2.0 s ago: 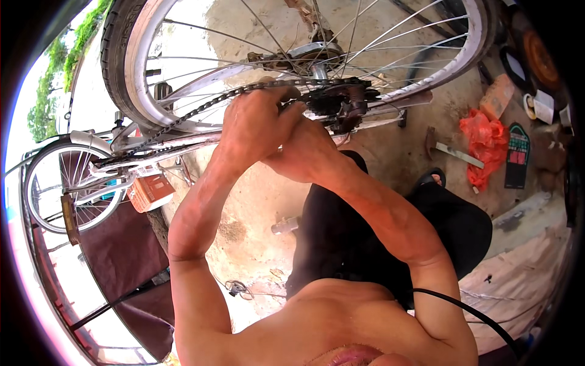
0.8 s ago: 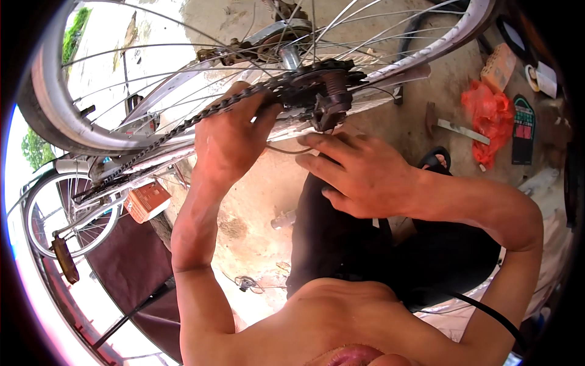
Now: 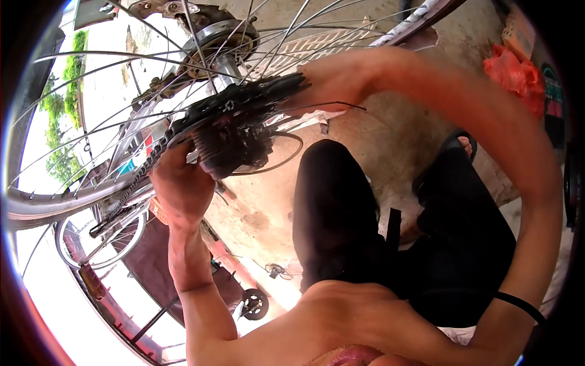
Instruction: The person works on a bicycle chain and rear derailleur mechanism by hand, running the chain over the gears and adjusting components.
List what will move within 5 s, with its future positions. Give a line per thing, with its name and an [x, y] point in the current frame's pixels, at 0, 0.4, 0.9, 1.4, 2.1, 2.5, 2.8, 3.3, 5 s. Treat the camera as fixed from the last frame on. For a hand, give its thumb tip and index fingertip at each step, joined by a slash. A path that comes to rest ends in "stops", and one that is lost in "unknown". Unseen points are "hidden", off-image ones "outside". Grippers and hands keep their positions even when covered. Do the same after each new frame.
black bicycle chain: [174, 133] [170, 143] [173, 154] [174, 151] [180, 133] [177, 136] [182, 134] [180, 134] [163, 154]
dark rear derailleur: [233, 148] [229, 155] [231, 162] [236, 156] [226, 156] [216, 160] [217, 161] [211, 162] [220, 151]
left hand: [209, 147]/[201, 126] [209, 154]/[196, 131] [217, 148]/[213, 135] [209, 149]/[208, 137] [199, 155]/[195, 143] [202, 158]/[194, 145] [205, 156]/[195, 141] [206, 153]/[194, 142] [200, 152]/[189, 140]
right hand: [291, 118]/[297, 108] [278, 126]/[276, 123] [275, 122]/[277, 130] [283, 115]/[287, 116] [302, 92]/[309, 98] [328, 68]/[327, 73] [320, 66]/[323, 71] [298, 67]/[310, 75] [322, 53]/[319, 54]

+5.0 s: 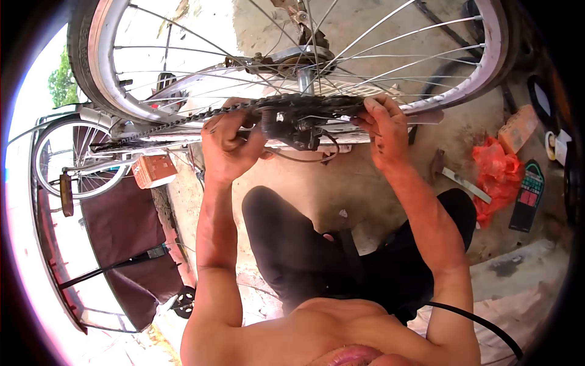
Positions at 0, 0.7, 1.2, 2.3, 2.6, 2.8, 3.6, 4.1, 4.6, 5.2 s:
black bicycle chain: [224, 110] [234, 102] [223, 104] [209, 106] [211, 109] [209, 108] [212, 109] [207, 110] [213, 103] [206, 107]
dark rear derailleur: [291, 128] [277, 126] [278, 124] [299, 121] [303, 120] [303, 120] [307, 119] [313, 113] [328, 109] [314, 112]
left hand: [258, 124]/[255, 111] [274, 118]/[271, 103] [263, 121]/[256, 110] [285, 112]/[284, 105] [284, 114]/[285, 101] [284, 115]/[285, 101] [281, 119]/[283, 105] [295, 116]/[284, 107] [306, 116]/[291, 103] [291, 111]/[281, 105]
right hand: [369, 101]/[366, 101] [361, 118]/[361, 121] [354, 120]/[357, 123] [355, 127]/[352, 103] [313, 104]/[308, 83] [312, 99]/[310, 82] [315, 96]/[312, 80] [323, 99]/[316, 80] [333, 91]/[329, 74] [324, 96]/[321, 79]

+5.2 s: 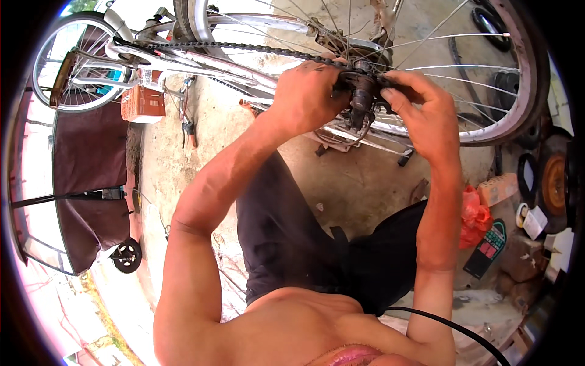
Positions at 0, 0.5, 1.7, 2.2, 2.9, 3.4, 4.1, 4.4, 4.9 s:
black bicycle chain: [270, 49] [269, 48] [347, 53] [381, 65] [442, 82] [439, 66] [429, 41] [426, 51] [411, 32]
dark rear derailleur: [362, 101] [365, 102] [367, 103] [361, 101] [378, 111] stops
left hand: [343, 90]/[337, 81] [324, 88]/[326, 72] [340, 97]/[349, 87] [341, 99]/[348, 88] [409, 96]/[427, 55] [407, 36]/[405, 15] outside outside outside
right hand: [387, 91]/[388, 78] [390, 91]/[389, 80] [416, 83]/[416, 67] [437, 90]/[447, 75] [470, 96]/[458, 85] [459, 107]/[446, 88] [434, 102]/[431, 85] [445, 90]/[440, 70] [432, 88]/[425, 65]

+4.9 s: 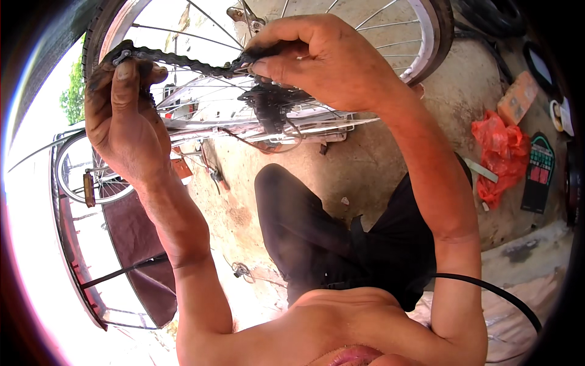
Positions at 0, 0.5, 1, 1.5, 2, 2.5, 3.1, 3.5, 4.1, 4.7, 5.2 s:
black bicycle chain: [192, 64] [198, 63] [215, 70] [223, 85] [227, 95] [239, 98] [246, 102] [251, 98] [258, 89] stops
dark rear derailleur: [271, 112] [271, 112] [271, 112] [271, 112] [271, 112] [273, 109] [276, 107] [278, 105] [280, 103] stops
left hand: [116, 77]/[118, 62] [133, 69]/[134, 59] [159, 73]/[153, 61] [184, 83]/[180, 70] [199, 94]/[195, 85] [230, 105]/[226, 95] [248, 107]/[241, 97] [262, 118]/[263, 101] [264, 110]/[276, 97] [261, 109]/[275, 94] [268, 101]/[283, 98]
right hand: [261, 68]/[256, 52] [269, 78]/[267, 62] [283, 88]/[278, 71] [290, 89]/[289, 75] [293, 92]/[294, 78] [295, 96]/[299, 88] [299, 104]/[297, 86] [295, 107]/[290, 89] [297, 117]/[290, 92] [301, 115]/[291, 87] [306, 118]/[291, 88]

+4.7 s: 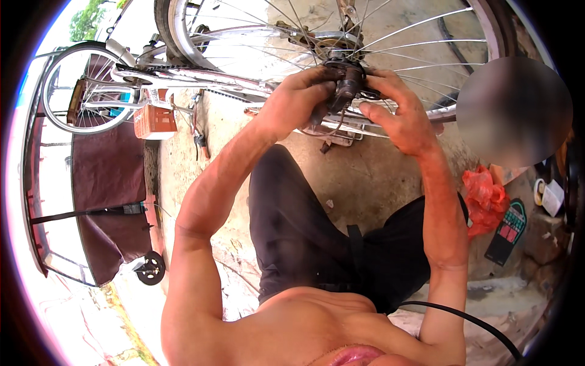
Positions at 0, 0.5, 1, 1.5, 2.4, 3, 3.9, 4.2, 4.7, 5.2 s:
black bicycle chain: [329, 66] [330, 67] [324, 68] [296, 74] [298, 79] [301, 81] [292, 72] [282, 65] [302, 65] [302, 67]
left hand: [328, 85]/[341, 78] [335, 81]/[345, 85] [321, 75]/[315, 75] [283, 76]/[278, 69] [285, 85]/[280, 81] [289, 90]/[288, 81] [277, 91]/[285, 79] [256, 75]/[263, 69] [284, 76]/[287, 77] [301, 86]/[300, 87]
right hand: [365, 107]/[362, 80] [367, 112]/[361, 80] [366, 107]/[362, 80] [371, 103]/[366, 82] [384, 107]/[379, 82] [386, 109]/[381, 83] [369, 157]/[371, 136] [370, 158]/[370, 136] [360, 127]/[361, 112] [351, 113]/[338, 105]

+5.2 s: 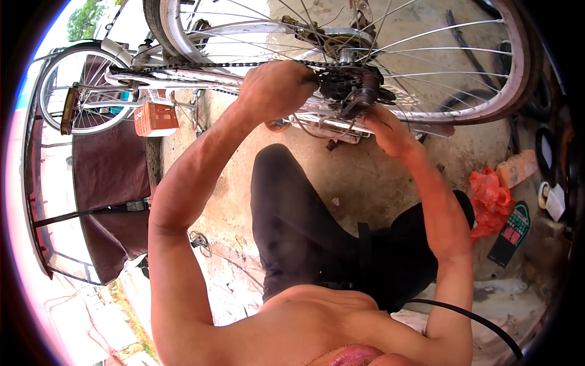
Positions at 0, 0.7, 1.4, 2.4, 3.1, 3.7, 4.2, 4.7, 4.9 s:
black bicycle chain: [311, 65] [269, 65] [272, 67] [251, 57] [237, 52] [259, 48] [259, 49] [257, 47] [267, 45]
dark rear derailleur: [363, 94] [369, 90] [374, 95] [384, 91] [389, 89] [381, 88] stops
left hand: [311, 86]/[309, 86] [319, 90]/[303, 101] [327, 117]/[302, 104] [272, 104]/[263, 84] [184, 72]/[200, 65] [176, 66]/[189, 61] [244, 111]/[253, 108] [258, 124]/[264, 121] [263, 122]/[269, 119]
right hand: [362, 115]/[349, 105] [360, 114]/[348, 110] [354, 109]/[345, 103] [385, 102]/[386, 107] [399, 101]/[396, 104] [405, 101]/[395, 99] [402, 100]/[393, 98] [400, 104]/[392, 101] [407, 102]/[399, 99]

